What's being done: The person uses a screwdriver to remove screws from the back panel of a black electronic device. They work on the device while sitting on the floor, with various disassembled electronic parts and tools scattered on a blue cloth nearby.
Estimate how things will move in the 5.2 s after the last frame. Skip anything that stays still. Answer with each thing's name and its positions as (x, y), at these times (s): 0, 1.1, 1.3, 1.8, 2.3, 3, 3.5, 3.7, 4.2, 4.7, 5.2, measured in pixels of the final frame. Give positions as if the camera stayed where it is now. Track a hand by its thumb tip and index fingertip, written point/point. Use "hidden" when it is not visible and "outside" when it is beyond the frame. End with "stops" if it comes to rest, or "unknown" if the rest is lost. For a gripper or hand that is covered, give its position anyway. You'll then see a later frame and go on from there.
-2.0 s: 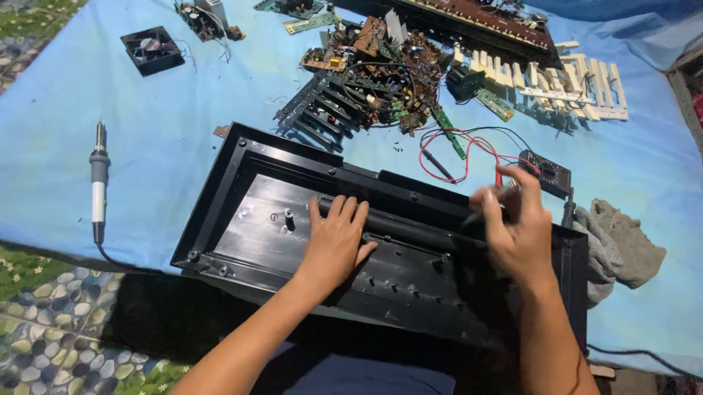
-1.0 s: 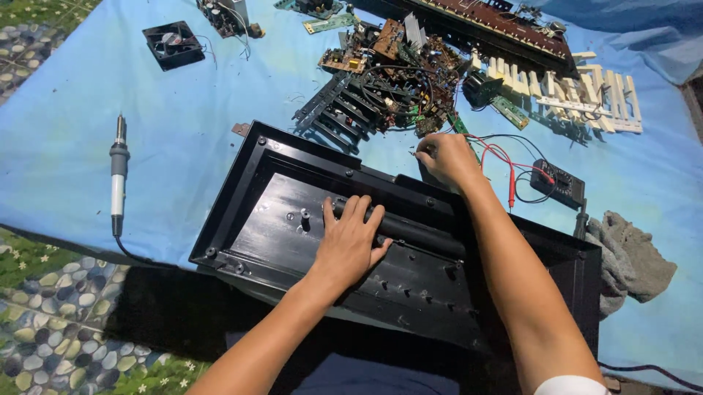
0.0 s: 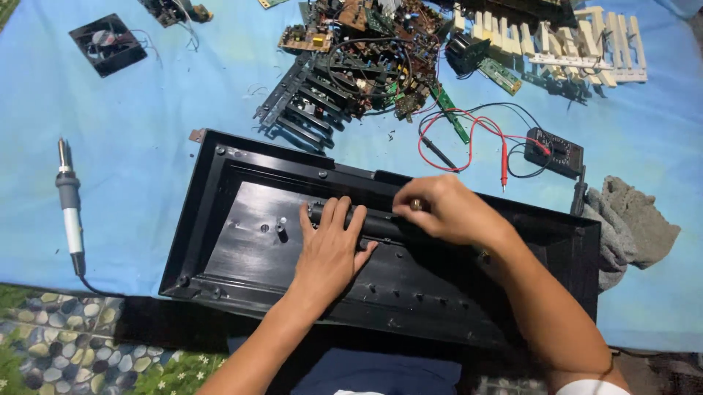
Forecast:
screwdriver with brass-capped handle: (417, 205) (420, 222) (417, 217) (414, 201) (412, 194) (414, 190) (406, 192) (399, 195) (398, 195) (397, 194) (402, 190)
left hand: (372, 242)/(361, 211) (378, 244)/(365, 209) (376, 242)/(362, 207) (376, 236)/(366, 202) (383, 235)/(380, 204) (381, 230)/(376, 205) (381, 234)/(378, 208) (382, 233)/(376, 208) (381, 235)/(376, 207) (379, 232)/(373, 205) (377, 229)/(374, 204)
right hand: (407, 214)/(401, 207) (403, 220)/(398, 214) (401, 216)/(398, 215) (403, 212)/(398, 207) (389, 208)/(409, 213) (389, 210)/(401, 204) (405, 180)/(393, 177) (397, 181)/(388, 181) stops

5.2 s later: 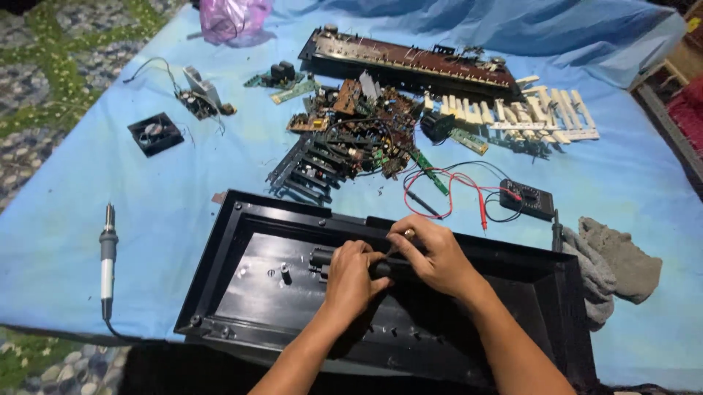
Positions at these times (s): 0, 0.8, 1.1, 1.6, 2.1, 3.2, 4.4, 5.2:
screwdriver with brass-capped handle: (400, 241) (401, 241) (400, 239) (397, 238) (391, 242) (390, 241) (378, 246) (379, 241)
right hand: (393, 236)/(390, 237) (393, 241)/(394, 239) (393, 239)/(392, 237) (390, 234)/(392, 228) (389, 253)/(375, 214) (389, 245)/(382, 209) (374, 251)/(358, 214) (384, 250)/(366, 216)

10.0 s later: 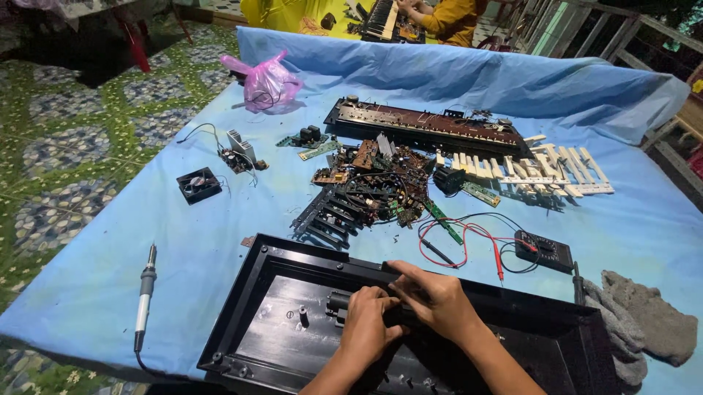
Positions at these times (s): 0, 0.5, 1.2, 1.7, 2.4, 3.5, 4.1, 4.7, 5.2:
screwdriver with brass-capped handle: (403, 290) (404, 288) (400, 289) (404, 288) (399, 288) (403, 227) (403, 230) (403, 232) (406, 224)
left hand: (400, 329)/(398, 304) (399, 330)/(398, 305) (403, 324)/(400, 305) (400, 328)/(396, 305) (401, 331)/(394, 306) (387, 328)/(382, 298) stops
right hand: (400, 297)/(392, 263) (398, 297)/(389, 260) (407, 299)/(390, 261) (403, 294)/(392, 259) (394, 290)/(385, 263) (403, 234)/(398, 223) (400, 239)/(398, 230) (398, 239)/(396, 234) (403, 231)/(402, 222)

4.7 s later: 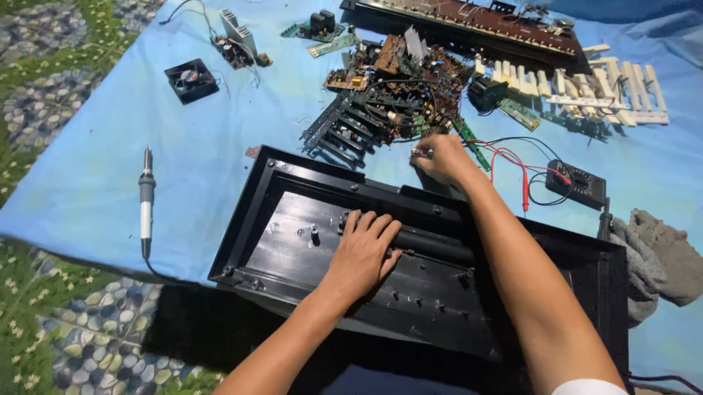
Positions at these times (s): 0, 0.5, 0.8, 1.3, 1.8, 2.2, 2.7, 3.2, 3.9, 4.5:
screwdriver with brass-capped handle: (425, 154) (430, 144) (441, 182) (441, 253) (445, 253) (444, 256) (447, 253) (447, 258) (447, 260) (442, 262)
right hand: (418, 161)/(416, 154) (426, 151)/(426, 142) (438, 190)/(436, 184) (413, 251)/(417, 254) (416, 251)/(413, 251) (415, 256)/(413, 253) (419, 255)/(416, 253) (422, 255)/(422, 253) (420, 255)/(416, 251) (414, 257)/(413, 256)

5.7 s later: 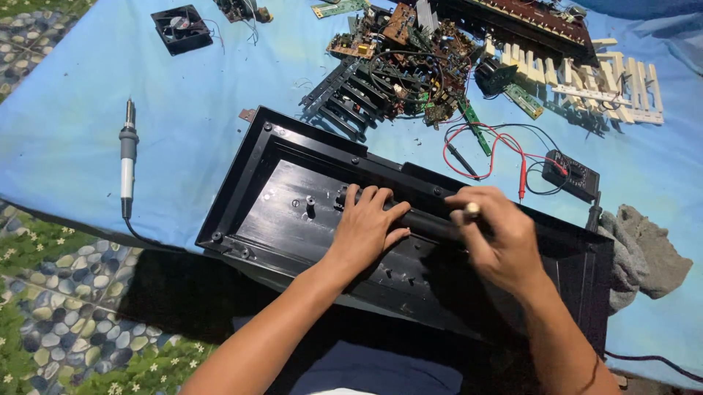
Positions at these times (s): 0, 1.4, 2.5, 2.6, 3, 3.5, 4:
screwdriver with brass-capped handle: (467, 216) (435, 212) (435, 217) (437, 218) (435, 213) stops
right hand: (457, 212)/(449, 201) (432, 206)/(426, 193) (430, 214)/(424, 198) (430, 215)/(424, 199) (429, 211)/(432, 182) (424, 207)/(426, 179) (425, 211)/(426, 183)

